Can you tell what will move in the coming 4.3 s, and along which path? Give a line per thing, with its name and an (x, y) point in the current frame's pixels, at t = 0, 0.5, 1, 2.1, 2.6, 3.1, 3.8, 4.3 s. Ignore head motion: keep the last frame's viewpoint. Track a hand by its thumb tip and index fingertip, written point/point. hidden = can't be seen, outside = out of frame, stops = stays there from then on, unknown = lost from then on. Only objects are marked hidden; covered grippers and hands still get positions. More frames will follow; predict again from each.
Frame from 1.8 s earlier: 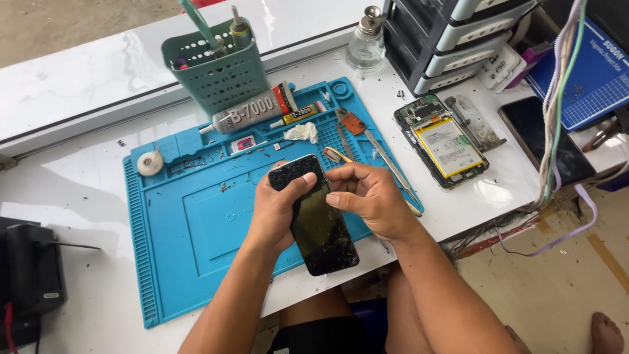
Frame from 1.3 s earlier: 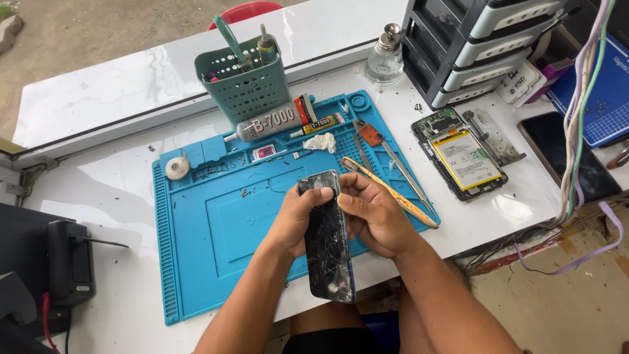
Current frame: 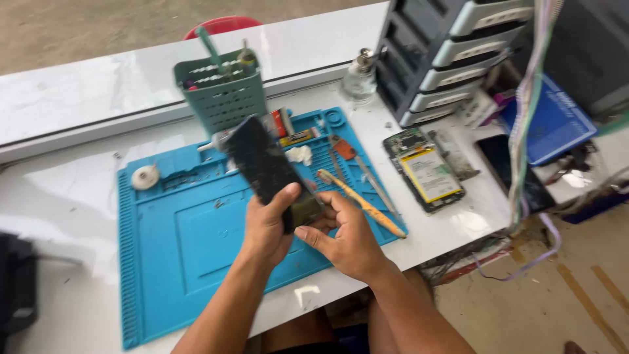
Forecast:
left hand: (300, 184)/(298, 180) (298, 186)/(287, 175) (295, 187)/(285, 175) (297, 187)/(288, 176) (300, 188)/(290, 179) (308, 187)/(301, 182) (310, 193)/(304, 186) (312, 193)/(305, 190)
right hand: (301, 229)/(312, 198) (559, 84)/(558, 71) (500, 89)/(500, 92) (525, 104)/(523, 111) (437, 137)/(435, 129) (344, 190)/(337, 185) (333, 204)/(327, 203) (329, 202)/(326, 202)

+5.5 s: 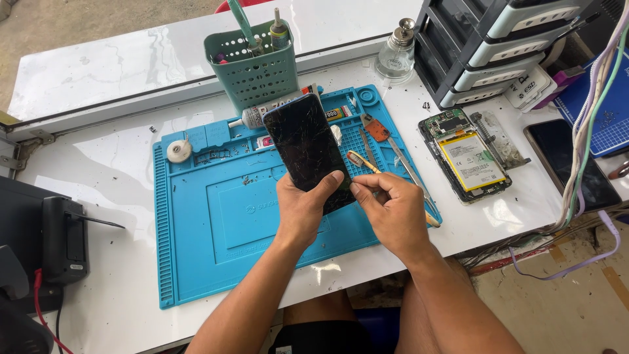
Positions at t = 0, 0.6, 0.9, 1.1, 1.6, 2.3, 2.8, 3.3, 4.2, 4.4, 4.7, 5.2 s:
black smartphone with cracked screen: (310, 155) (318, 159) (320, 160) (318, 159) (316, 159) (313, 157) (316, 158) (317, 156) (315, 158) (320, 161) (323, 162) (314, 157)
left hand: (338, 172)/(335, 170) (347, 175)/(341, 174) (349, 177)/(340, 177) (346, 175)/(337, 174) (341, 172)/(332, 170) (339, 171)/(331, 167) (342, 175)/(336, 174) (342, 175)/(336, 175) (342, 175)/(336, 172) (348, 181)/(340, 177) (350, 180)/(341, 179) (332, 170)/(331, 176)
right hand: (353, 182)/(353, 180) (355, 183)/(354, 179) (355, 183)/(353, 182) (354, 187)/(353, 180) (353, 199)/(351, 179) (362, 189)/(353, 181) (360, 188)/(358, 194) (359, 188)/(360, 196) (354, 194)/(355, 201) (356, 199)/(358, 193) (355, 195)/(353, 192) (342, 208)/(342, 189)

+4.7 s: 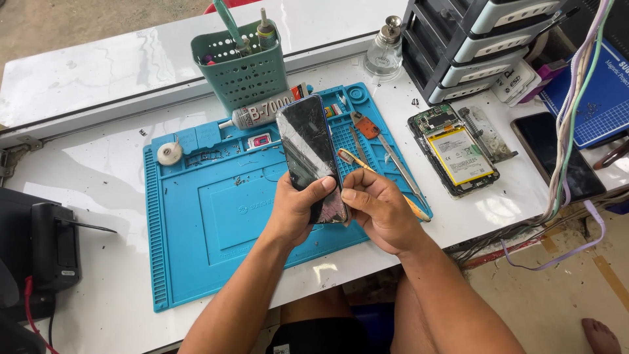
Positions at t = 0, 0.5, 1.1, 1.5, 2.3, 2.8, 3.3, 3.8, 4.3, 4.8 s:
black smartphone with cracked screen: (313, 160) (303, 157) (302, 157) (302, 156) (293, 167) (290, 168) (294, 172) stops
left hand: (339, 177)/(331, 177) (321, 168)/(320, 174) (321, 173)/(318, 175) (303, 167)/(314, 164) (308, 160)/(305, 158) (302, 160)/(296, 156) (303, 162)/(298, 160) (302, 163)/(296, 163) (305, 164)/(299, 160) (305, 165)/(302, 161)
right hand: (345, 193)/(344, 190) (333, 206)/(332, 187) (332, 208)/(333, 190) (341, 190)/(337, 183) (340, 198)/(332, 191) outside (546, 57)/(542, 68) (561, 58)/(554, 56) (557, 82)/(563, 85) (576, 84)/(582, 92)

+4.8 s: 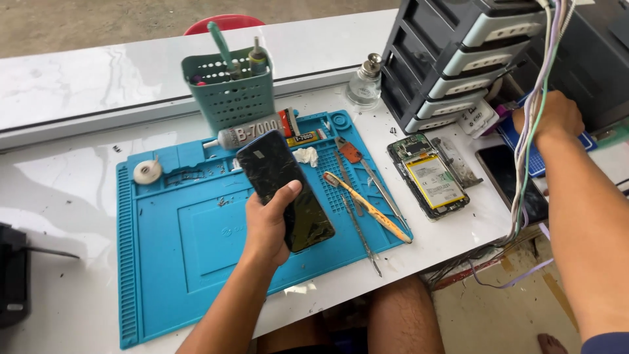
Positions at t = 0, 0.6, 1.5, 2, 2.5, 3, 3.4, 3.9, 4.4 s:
black smartphone with cracked screen: (285, 192) (293, 197) (303, 192) (311, 199) (312, 200) stops
left hand: (297, 185)/(291, 182) (304, 192)/(301, 183) (258, 184)/(287, 179) (318, 187)/(322, 191) (326, 194)/(323, 191) (331, 195)/(326, 194) stops
right hand: (526, 121)/(531, 128) (569, 92)/(572, 86) (368, 174)/(362, 169) (357, 193)/(350, 187) (355, 201)/(347, 195) (351, 202)/(345, 198) (348, 199)/(342, 197) stops

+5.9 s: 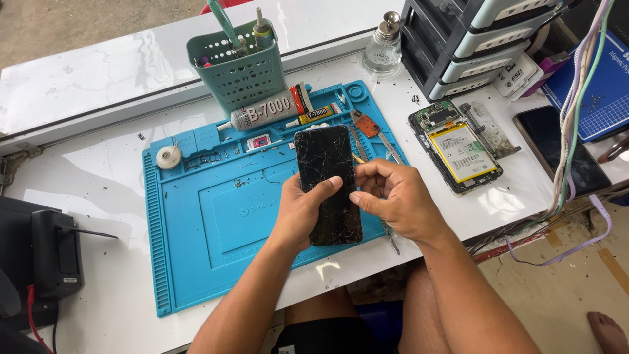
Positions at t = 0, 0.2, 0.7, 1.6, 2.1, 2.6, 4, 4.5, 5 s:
black smartphone with cracked screen: (328, 186) (328, 185) (325, 183) (326, 186) (330, 196) (327, 196) (313, 200) (316, 205) (316, 209)
left hand: (341, 175)/(339, 179) (340, 174)/(338, 178) (342, 176)/(335, 179) (354, 180)/(341, 181) (361, 194)/(353, 191) (346, 186)/(342, 191) (304, 159)/(306, 158) (303, 162)/(303, 167) (297, 166)/(308, 172)
right hand: (352, 198)/(350, 178) (350, 204)/(349, 176) (355, 190)/(353, 183) (354, 183)/(354, 193) (352, 189)/(342, 177) (342, 200)/(334, 175) (335, 227)/(331, 208) (332, 241)/(332, 217) (333, 260)/(329, 222)

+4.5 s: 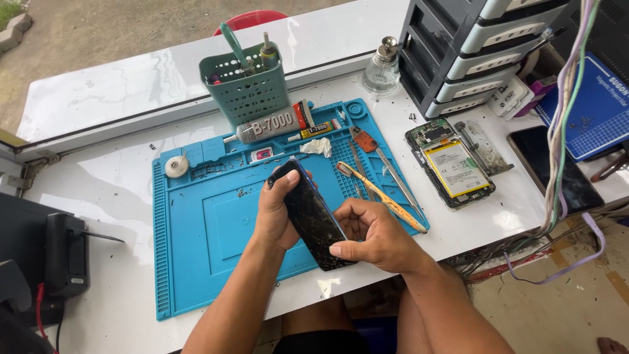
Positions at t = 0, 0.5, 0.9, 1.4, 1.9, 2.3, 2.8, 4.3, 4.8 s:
left hand: (301, 174)/(301, 178) (296, 178)/(307, 183) (292, 175)/(306, 179) (283, 171)/(298, 171) (294, 174)/(307, 175) (294, 177)/(307, 176) (299, 180)/(311, 180) stops
right hand: (327, 249)/(328, 227) (326, 268)/(324, 231) (329, 255)/(330, 230) (362, 217)/(353, 199) outside (552, 83)/(548, 74) (535, 73)/(537, 83) (554, 87)/(560, 96) (548, 90)/(560, 101)

